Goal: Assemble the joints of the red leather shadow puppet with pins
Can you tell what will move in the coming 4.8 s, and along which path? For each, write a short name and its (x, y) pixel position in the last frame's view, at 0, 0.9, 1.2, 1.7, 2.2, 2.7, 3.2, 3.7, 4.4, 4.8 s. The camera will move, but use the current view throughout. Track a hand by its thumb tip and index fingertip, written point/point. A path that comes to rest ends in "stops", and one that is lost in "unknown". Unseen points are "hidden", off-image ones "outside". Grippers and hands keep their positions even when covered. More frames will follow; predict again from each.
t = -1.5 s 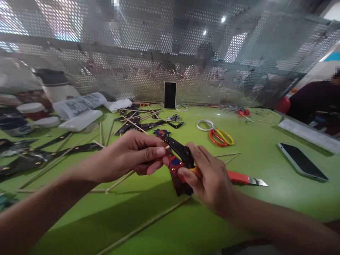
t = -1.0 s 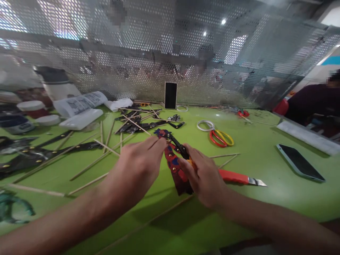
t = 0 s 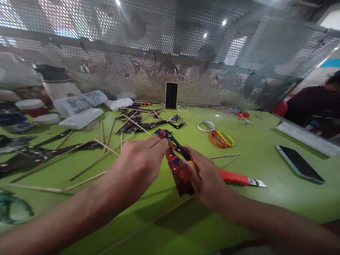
orange-handled pliers with black jaws: (186, 154) (191, 153) (187, 154) (188, 154) (189, 154) (191, 154) (194, 155) (197, 157) (190, 155) (197, 140)
jointed wooden stick: (64, 191) (66, 177) (81, 187) (106, 188) (66, 176) (89, 169) (97, 155) (99, 153) (99, 152) (87, 158)
left hand: (163, 151)/(163, 161) (175, 145)/(170, 159) (169, 145)/(166, 160) (173, 145)/(162, 162) (173, 148)/(166, 150) (172, 146)/(168, 153) (172, 148)/(167, 154) (174, 151)/(164, 160) (177, 152)/(171, 154) (164, 152)/(167, 153)
right hand: (181, 160)/(178, 149) (182, 163)/(187, 143) (181, 161)/(182, 144) (181, 164)/(184, 144) (181, 161)/(183, 144) (182, 162)/(184, 143) (182, 164)/(187, 143) (182, 169)/(187, 145) (183, 165)/(176, 150) (189, 142)/(189, 136)

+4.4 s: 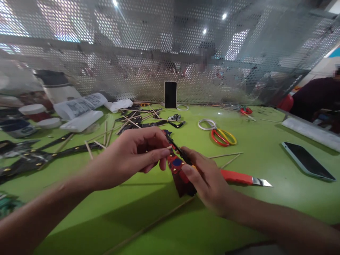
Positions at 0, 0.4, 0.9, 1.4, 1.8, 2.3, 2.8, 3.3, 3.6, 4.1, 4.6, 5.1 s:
orange-handled pliers with black jaws: (185, 157) (195, 139) (196, 143) (195, 144) (199, 143) stops
jointed wooden stick: (91, 157) (83, 162) (91, 156) (79, 176) (84, 176) (85, 182) (70, 146) (96, 166) (105, 167) (106, 166) (109, 166) (114, 166)
left hand: (173, 153)/(168, 155) (162, 153)/(166, 154) (163, 177)/(167, 179) (153, 153)/(158, 155) (154, 155)/(161, 157) (149, 194)/(159, 193) (137, 203)/(154, 195) (166, 167)/(170, 169) (171, 165)/(175, 167) (168, 164)/(171, 166) (168, 165)/(171, 167) (168, 169)/(176, 166)
right hand: (181, 166)/(174, 151) (188, 142)/(188, 136) (192, 148)/(195, 136) (190, 147)/(193, 139) (181, 160)/(178, 158) (174, 171)/(175, 176) (178, 176)/(174, 176) (176, 169)/(177, 164) (173, 171)/(178, 160) (175, 167)/(175, 161) (175, 169)/(175, 164) (180, 166)/(180, 164)

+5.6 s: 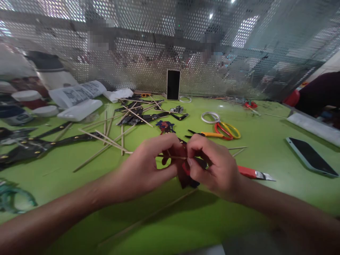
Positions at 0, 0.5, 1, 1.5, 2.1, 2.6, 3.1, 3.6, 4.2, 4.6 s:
jointed wooden stick: (127, 152) (129, 152) (122, 159) (115, 164) (110, 159) (108, 161) (102, 162) (103, 157) (103, 158) (105, 160)
left hand: (178, 161)/(183, 161) (181, 162)/(183, 166) (179, 156)/(183, 162) (179, 154)/(183, 157) (182, 160)/(182, 170) (181, 156)/(183, 161) (180, 155)/(182, 161) (180, 156)/(180, 164) (179, 154)/(181, 158) (177, 157)/(182, 162)
right hand: (189, 161)/(192, 162) (192, 162)/(193, 165) (191, 155)/(189, 158) (188, 155)/(189, 154) (188, 160)/(186, 165) (185, 155)/(187, 157) (183, 153)/(184, 155) (183, 157)/(184, 159) (182, 154)/(183, 155) (183, 157)/(183, 157)

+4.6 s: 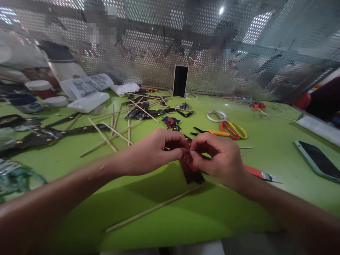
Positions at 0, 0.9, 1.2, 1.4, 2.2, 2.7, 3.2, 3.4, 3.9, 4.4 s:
jointed wooden stick: (115, 150) (117, 153) (116, 155) (115, 156) (111, 154) (109, 151) (109, 151) (108, 151) (110, 152) (105, 153)
left hand: (185, 153)/(190, 158) (185, 155)/(189, 159) (185, 155)/(189, 152) (183, 156)/(185, 156) (184, 157)/(187, 159) (182, 153)/(184, 156) (183, 158)/(187, 164) stops
right hand: (190, 153)/(191, 153) (190, 155)/(191, 156) (189, 156)/(190, 156) (191, 155)/(192, 158) (195, 155)/(190, 158) (189, 157)/(190, 155) (192, 154)/(189, 158) (191, 154)/(191, 158) (190, 157)/(190, 159) (185, 158)/(187, 158)

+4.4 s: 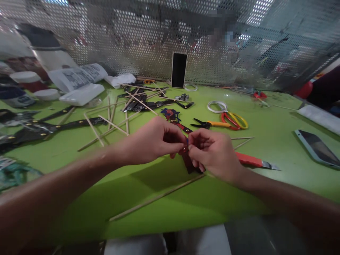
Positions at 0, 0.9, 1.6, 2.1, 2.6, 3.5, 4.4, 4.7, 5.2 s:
jointed wooden stick: (103, 145) (100, 142) (105, 143) (99, 141) (98, 140) (106, 142) (101, 136) (109, 140) (110, 144)
left hand: (182, 149)/(187, 153) (180, 151)/(182, 155) (184, 143)/(184, 149) (179, 152)/(183, 159) (181, 141)/(188, 146) (186, 145)/(189, 144) (182, 141)/(187, 146) (180, 142)/(186, 140) (181, 143)/(184, 145)
right hand: (186, 149)/(189, 148) (185, 152)/(186, 151) (187, 146)/(189, 146) (189, 150)/(186, 151) (185, 145)/(192, 148) (195, 145)/(188, 149) (186, 147)/(188, 147) (191, 145)/(189, 145) (193, 140)/(190, 140)

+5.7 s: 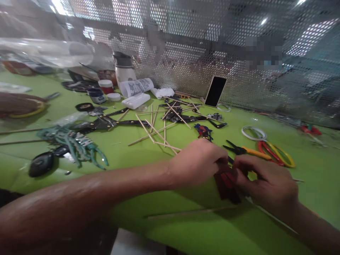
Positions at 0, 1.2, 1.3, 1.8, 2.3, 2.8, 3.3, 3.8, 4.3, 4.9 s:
jointed wooden stick: (155, 142) (161, 148) (157, 143) (156, 142) (157, 147) (154, 141) (156, 146) (154, 140) (153, 137) (156, 144)
left hand: (221, 164)/(224, 169) (220, 171)/(222, 176) (215, 164)/(218, 171) (220, 164)/(219, 170) (215, 170)/(219, 175) (218, 164)/(215, 174) (217, 170)/(218, 176) (216, 164)/(216, 173) (218, 162)/(216, 172) (222, 163)/(217, 169)
right hand: (234, 166)/(233, 170) (230, 171)/(228, 172) (227, 170)/(228, 169) (226, 171)/(228, 171) (228, 173)/(226, 172) (224, 172)/(223, 169) (225, 174)/(225, 172) (224, 172)/(221, 169) (221, 169)/(224, 170) (225, 161)/(229, 164)

